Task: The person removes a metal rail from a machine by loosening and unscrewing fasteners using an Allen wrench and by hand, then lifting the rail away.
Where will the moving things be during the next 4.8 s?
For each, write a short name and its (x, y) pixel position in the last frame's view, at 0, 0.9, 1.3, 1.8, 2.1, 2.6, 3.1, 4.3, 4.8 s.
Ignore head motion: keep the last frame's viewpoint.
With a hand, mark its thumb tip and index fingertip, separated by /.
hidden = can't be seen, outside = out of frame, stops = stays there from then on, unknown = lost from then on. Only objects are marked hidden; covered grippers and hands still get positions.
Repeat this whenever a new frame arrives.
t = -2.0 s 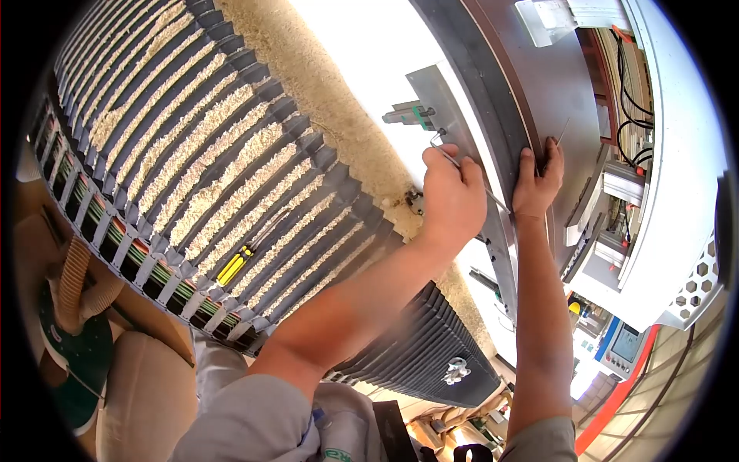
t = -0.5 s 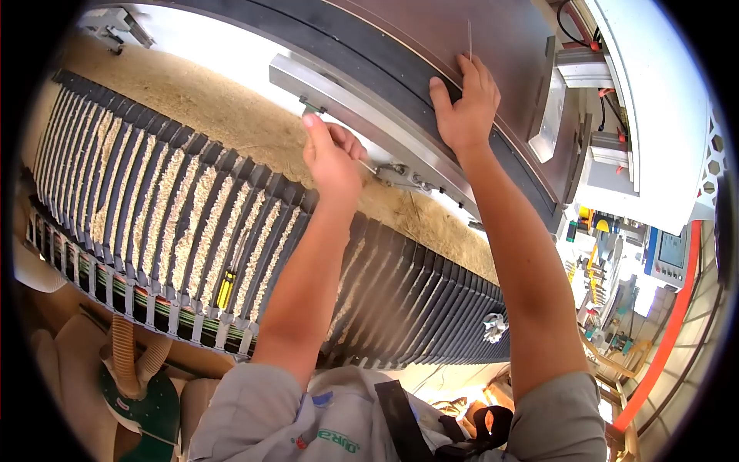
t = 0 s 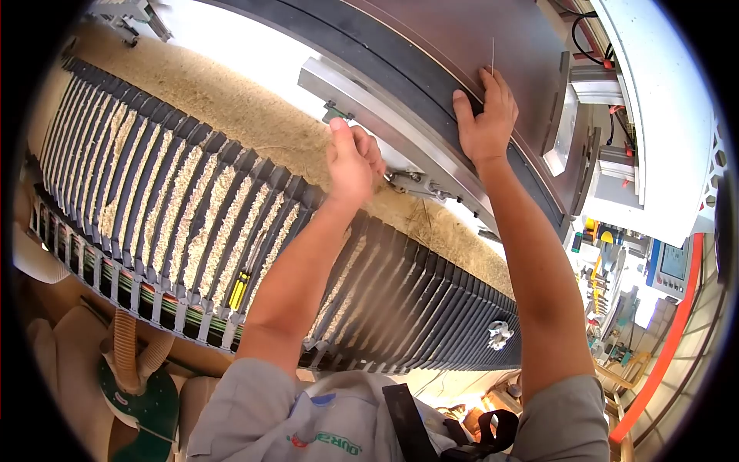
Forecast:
large silver Allen wrench: (379, 174) (367, 165) (338, 137) (343, 141) (356, 149) (362, 150) hidden hidden (440, 320)
left hand: (332, 116)/(357, 153) (344, 129)/(355, 138) (321, 113)/(338, 121) (323, 112)/(339, 122) (325, 108)/(342, 119) (313, 117)/(352, 140) (316, 115)/(340, 150) (337, 217)/(368, 224) (438, 329)/(442, 311)

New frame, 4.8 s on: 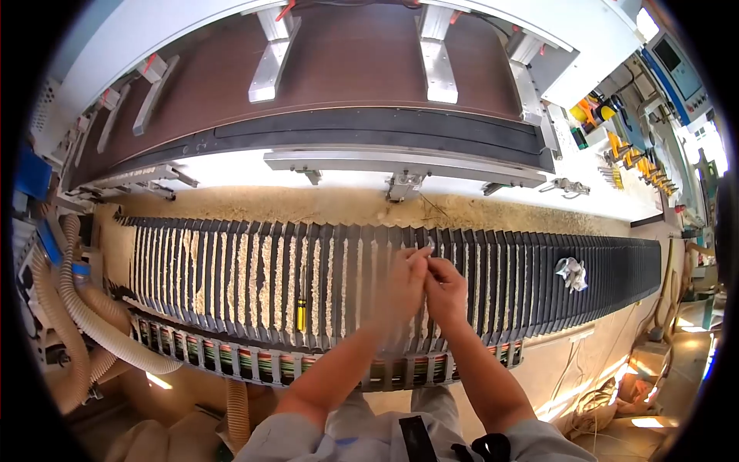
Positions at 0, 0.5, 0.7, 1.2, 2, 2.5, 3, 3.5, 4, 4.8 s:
large silver Allen wrench: (425, 256) (448, 200) (440, 191) (429, 180) (429, 182) (440, 173) (461, 185) (460, 187) (461, 181) (439, 179)
left hand: (419, 260)/(425, 250) (400, 120)/(382, 126) (400, 121)/(384, 123) (397, 117)/(388, 116) stops
right hand: (422, 267)/(422, 259) (451, 204)/(449, 202) (435, 192)/(434, 191) (425, 180)/(422, 184) (425, 181)/(417, 187) (441, 174)/(432, 173) (458, 179)/(447, 184) (451, 179)/(438, 183) (436, 180)/(450, 180) (423, 183)/(425, 192)

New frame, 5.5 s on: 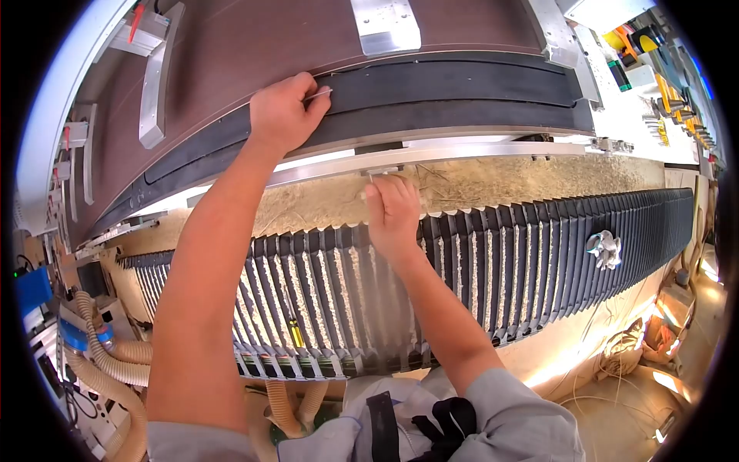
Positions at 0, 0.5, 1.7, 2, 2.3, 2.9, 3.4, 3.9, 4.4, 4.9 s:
large silver Allen wrench: (387, 177) (381, 176) (331, 202) (335, 196) (357, 193) (404, 189) (401, 191) (393, 184) (394, 180) (401, 176)
thin silver Allen wrench: (315, 95) (315, 96) (314, 97) (314, 96) (313, 98) (304, 106) (303, 105) (305, 105) (307, 104) (309, 101)
right hand: (371, 188)/(373, 184) (361, 188)/(365, 184) (342, 192)/(322, 197) (299, 222)/(316, 192) (322, 195)/(325, 184) (395, 180)/(391, 155) (389, 179)/(389, 155) (386, 180)/(388, 161) (384, 187)/(403, 175) (388, 186)/(406, 178)

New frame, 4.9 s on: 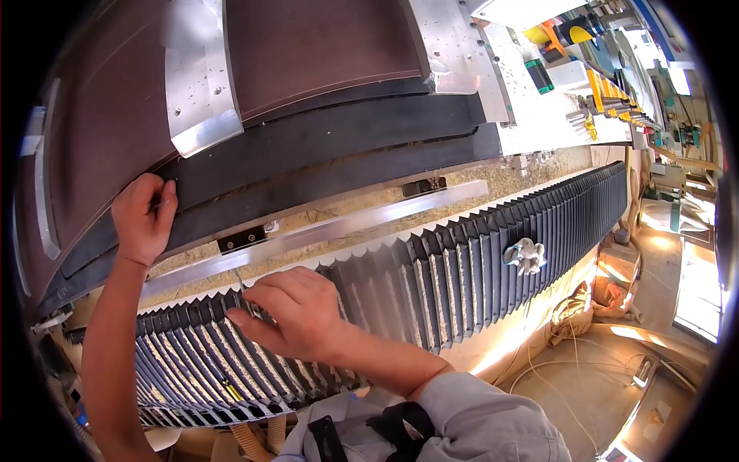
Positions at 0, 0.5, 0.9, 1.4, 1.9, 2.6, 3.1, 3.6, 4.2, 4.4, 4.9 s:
large silver Allen wrench: (248, 297) (247, 300) (247, 300) (237, 297) (218, 302) (278, 259) (211, 295) (236, 272) (208, 324) (200, 342) (299, 148)
thin silver Allen wrench: (158, 204) (158, 202) (158, 203) (160, 203) (166, 197) (171, 188) (168, 187) (170, 187) (177, 186) (177, 187) (184, 189)
left hand: (169, 183)/(159, 194) (167, 183)/(158, 194) (168, 182)/(159, 193) (169, 183)/(158, 194) (171, 183)/(159, 195) (171, 184)/(158, 194) (170, 184)/(158, 196) (170, 186)/(158, 196) (170, 187)/(155, 198) (170, 188)/(155, 199) (180, 201)/(156, 203)
right hand: (238, 310)/(253, 300) (244, 309)/(254, 301) (242, 307)/(252, 297) (229, 310)/(230, 299) (203, 324)/(195, 310) (267, 267)/(277, 247) (219, 309)/(214, 303) (225, 318)/(219, 309) (234, 305)/(230, 295) (221, 348)/(213, 344) (342, 115)/(355, 107)

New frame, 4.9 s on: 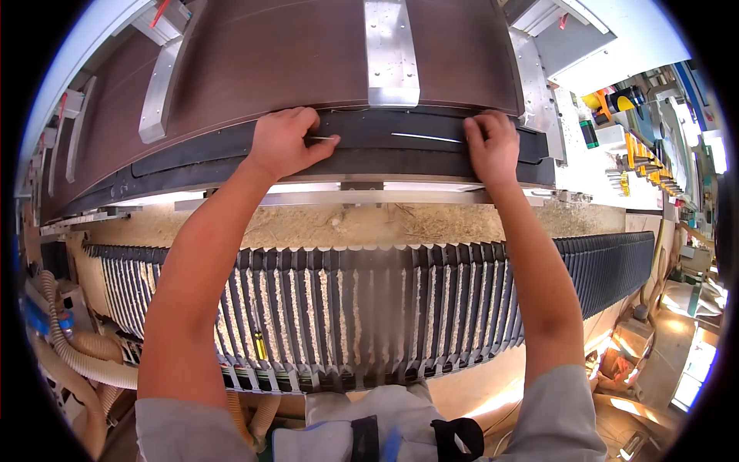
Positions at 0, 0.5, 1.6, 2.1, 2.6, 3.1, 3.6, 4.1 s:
large silver Allen wrench: (428, 137) (425, 137) (388, 250) (378, 225) (379, 210) (378, 207) (380, 209) (395, 219)
thin silver Allen wrench: (320, 137) (339, 148) (307, 143) stops
left hand: (331, 139)/(311, 131) (334, 141)/(322, 128) (377, 227)/(391, 235) (379, 228)/(379, 233) (390, 215)/(386, 220) (386, 211)/(381, 217) (386, 214)/(383, 216) (383, 207)/(403, 216)
right hand: (465, 124)/(473, 122) (463, 114)/(471, 118) stops

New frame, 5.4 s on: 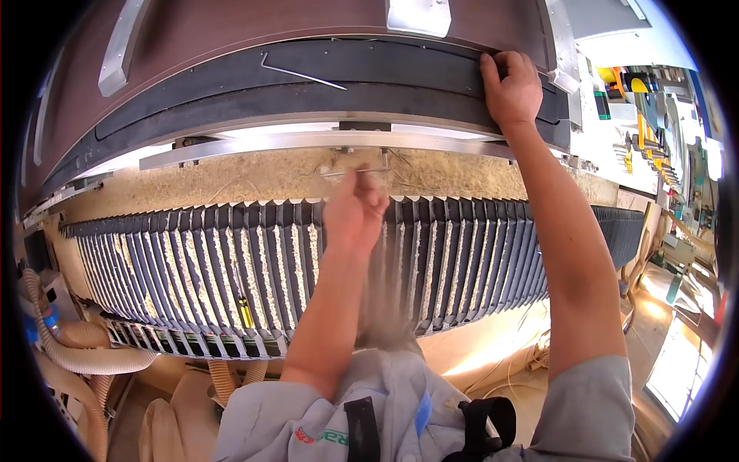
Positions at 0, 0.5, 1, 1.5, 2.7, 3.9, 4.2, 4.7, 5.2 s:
large silver Allen wrench: (358, 171) (390, 162) (172, 203) (167, 196) (173, 184) (251, 98) (245, 92) stops
left hand: (355, 173)/(365, 171) (381, 160)/(389, 160) (187, 183)/(203, 184) (185, 176)/(202, 182) (191, 174)/(201, 171) (214, 136)/(207, 130) (235, 118)/(230, 113) (346, 151)/(356, 162) (338, 151)/(355, 154)

